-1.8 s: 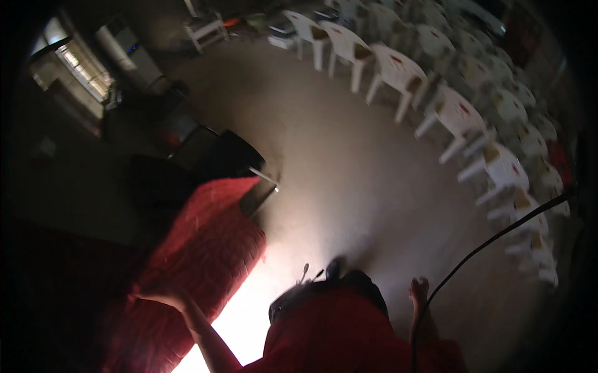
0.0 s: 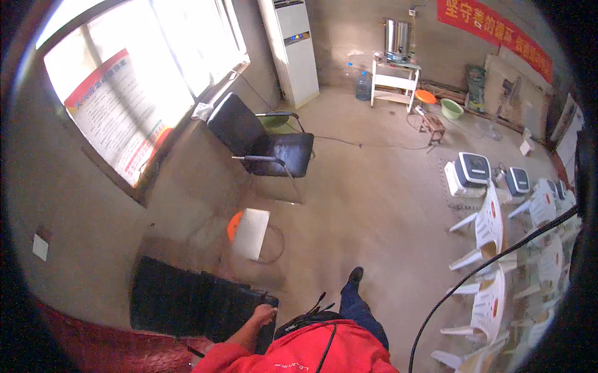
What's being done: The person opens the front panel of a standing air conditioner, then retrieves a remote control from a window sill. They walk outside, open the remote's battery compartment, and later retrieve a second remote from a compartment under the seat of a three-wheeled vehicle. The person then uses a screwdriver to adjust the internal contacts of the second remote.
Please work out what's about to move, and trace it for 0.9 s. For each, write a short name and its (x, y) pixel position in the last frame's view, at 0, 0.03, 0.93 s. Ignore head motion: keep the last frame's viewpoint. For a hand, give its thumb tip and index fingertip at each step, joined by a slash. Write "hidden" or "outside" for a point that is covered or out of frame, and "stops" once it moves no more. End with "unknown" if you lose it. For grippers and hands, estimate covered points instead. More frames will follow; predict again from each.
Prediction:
left hand: (273, 303)/(269, 309) (268, 302)/(265, 308) (183, 226)/(182, 229)
right hand: (390, 333)/(389, 336) (386, 329)/(385, 333) (276, 237)/(274, 240)

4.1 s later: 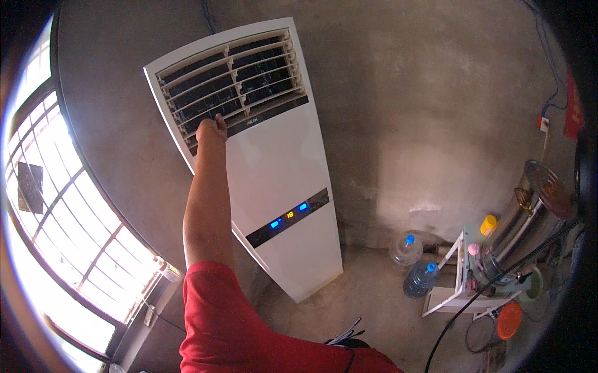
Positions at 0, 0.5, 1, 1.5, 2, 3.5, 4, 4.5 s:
air conditioner vent louvers: (232, 82) (234, 82) (236, 83) (240, 82) (245, 77) (243, 79) (213, 90) (213, 90)
left hand: (206, 117)/(211, 115) (210, 119)/(212, 116) (213, 123)/(214, 121) (217, 127)/(218, 128) (223, 127)/(226, 127) (217, 139)/(218, 136) (212, 191)/(214, 187) outside
right hand: (419, 335)/(420, 339) (420, 329)/(422, 333) (388, 175)/(391, 166) (311, 70)/(307, 62) (315, 60)/(311, 55) (312, 64)/(308, 60) (295, 87)/(294, 79) (394, 306)/(401, 304)

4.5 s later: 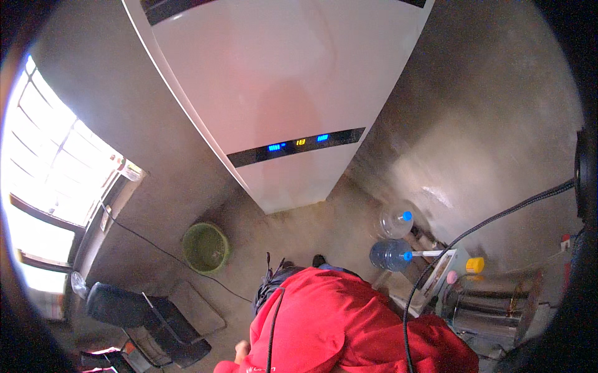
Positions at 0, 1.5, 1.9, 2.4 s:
left hand: (255, 331)/(254, 333) (247, 334)/(252, 340) (137, 238)/(132, 239) (110, 213)/(104, 214)
right hand: (371, 281)/(377, 281) (377, 288)/(378, 290) (362, 277)/(363, 278) (313, 291)/(316, 289)

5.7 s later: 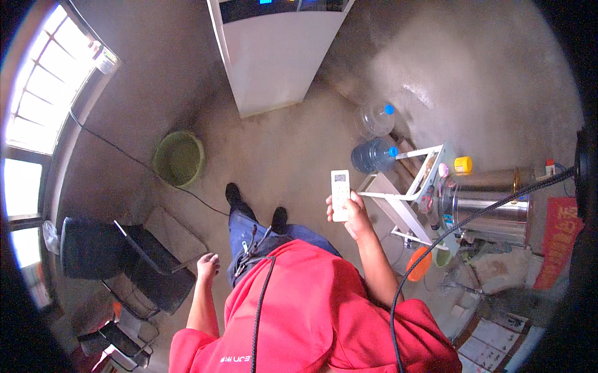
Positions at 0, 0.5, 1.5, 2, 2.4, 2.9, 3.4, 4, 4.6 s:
white remote control: (340, 195) (332, 199) (330, 196) (331, 196) (329, 196) (317, 190) (330, 198) (242, 202) (209, 183)
left hand: (216, 254)/(214, 253) (217, 257)/(215, 256) (217, 256)/(216, 255) (218, 256)/(217, 256) (225, 239)/(222, 238) (323, 213)/(325, 213) (329, 218)/(331, 217) (263, 216)/(264, 212) (207, 190)/(209, 180)
right hand: (341, 199)/(332, 192) (334, 202)/(325, 198) (331, 200)/(324, 199) (332, 200)/(324, 197) (329, 192)/(317, 195) (328, 185)/(317, 189) (321, 191)/(315, 198) (241, 194)/(241, 205) (216, 190)/(206, 172)

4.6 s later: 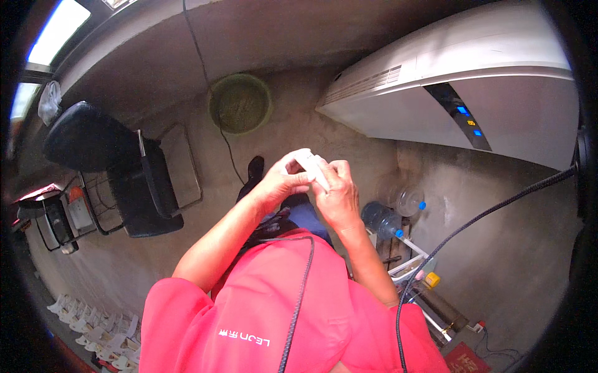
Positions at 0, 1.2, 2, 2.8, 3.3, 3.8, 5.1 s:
white remote control: (314, 171) (313, 174) (339, 164) (313, 158) (306, 159) (304, 164) (303, 171)
white remote battery cover: hidden hidden hidden (319, 148) (313, 148) (311, 156) (355, 173)
left hand: (311, 180)/(309, 159) (313, 185)/(318, 156) (335, 176)/(342, 148) (311, 160)/(319, 143) (305, 166)/(316, 145) (300, 173)/(309, 153) (297, 169)/(311, 155)
right hand: (316, 186)/(326, 160) (327, 178)/(318, 174) (346, 158)/(337, 151) (315, 159)/(329, 135) (305, 162)/(313, 137) (304, 172)/(312, 140) (362, 159)/(363, 153)

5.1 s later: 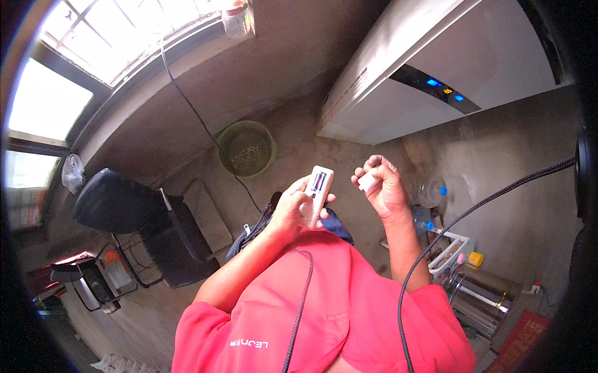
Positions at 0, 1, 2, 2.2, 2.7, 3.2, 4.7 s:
white remote control: (317, 196) (314, 194) (338, 181) (339, 186) (317, 179) (286, 183) (286, 186)
white remote battery cover: (368, 182) (324, 176) hidden hidden hidden (316, 167) hidden
left hand: (309, 196)/(321, 177) (310, 181)/(328, 181) (352, 216)/(327, 175) (353, 216)/(330, 179) (333, 197)/(303, 169) (292, 186)/(296, 173) (277, 200)/(278, 172)
right hand: (371, 166)/(370, 160) (332, 191)/(326, 180) (352, 185)/(340, 194) (352, 186)/(340, 198) (326, 187)/(327, 189) (329, 159)/(321, 149) (317, 175)/(301, 177)

